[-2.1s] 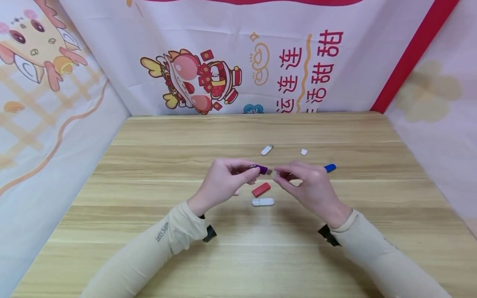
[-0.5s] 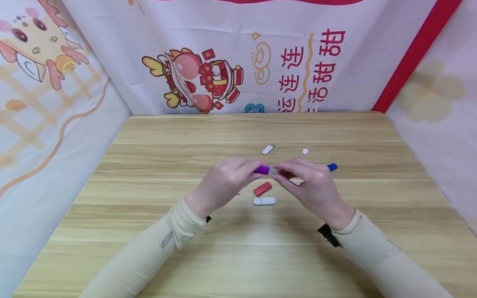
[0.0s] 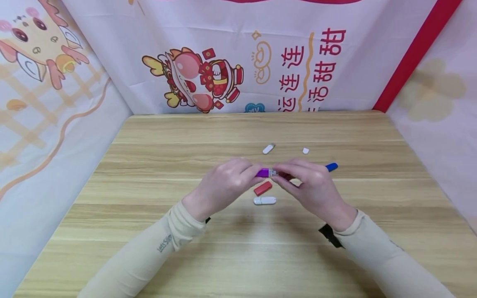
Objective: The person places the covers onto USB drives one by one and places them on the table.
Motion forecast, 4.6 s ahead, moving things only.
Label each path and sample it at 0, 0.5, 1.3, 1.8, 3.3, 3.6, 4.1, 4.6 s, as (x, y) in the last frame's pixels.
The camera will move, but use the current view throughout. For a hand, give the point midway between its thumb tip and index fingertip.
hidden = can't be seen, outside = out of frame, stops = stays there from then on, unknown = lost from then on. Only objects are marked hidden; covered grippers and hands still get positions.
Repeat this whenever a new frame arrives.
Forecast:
clear USB cap: (274, 173) (272, 175) (269, 171) (265, 166) hidden hidden hidden (263, 173)
left hand: (259, 176) (258, 177) (256, 174) (254, 169) (253, 174) (252, 175) (252, 175) (253, 165)
right hand: (268, 175) (268, 176) (263, 171) (259, 168) (258, 174) (258, 174) (258, 174) (273, 157)

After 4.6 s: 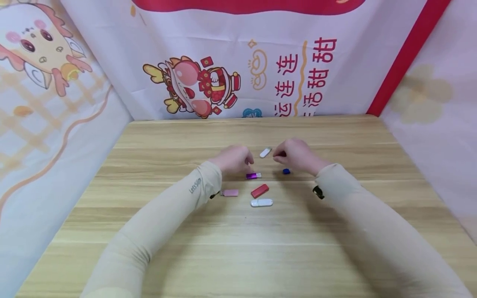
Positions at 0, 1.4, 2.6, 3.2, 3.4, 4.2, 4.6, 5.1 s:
white USB drive with green trim: (265, 152) (267, 151) (267, 155) (257, 162) (251, 170) (247, 191) (248, 198) (248, 201)
blue USB cap: (286, 171) (288, 170) (293, 172) (294, 172) (293, 176) (279, 194) (274, 198) (268, 201)
left hand: (250, 168) (263, 151) (262, 159) (252, 166) (247, 173) (244, 194) (243, 198) (241, 200)
right hand: (269, 159) (281, 173) (287, 173) (288, 174) (287, 178) (275, 197) (268, 200) (263, 203)

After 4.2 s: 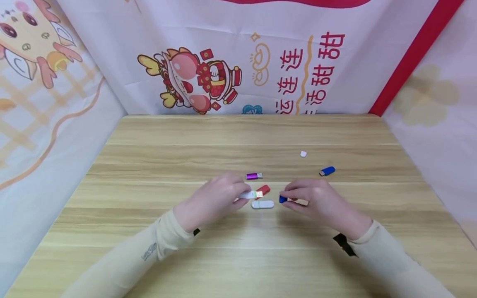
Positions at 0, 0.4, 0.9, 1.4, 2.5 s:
white USB drive with green trim: (250, 195) (251, 203) (251, 205) (252, 208) (257, 209)
blue USB cap: (283, 199) (279, 203) (272, 207) stops
left hand: (246, 197) (245, 203) (244, 205) (245, 207) (249, 208)
right hand: (279, 201) (272, 205) (268, 208) (266, 210) (265, 211)

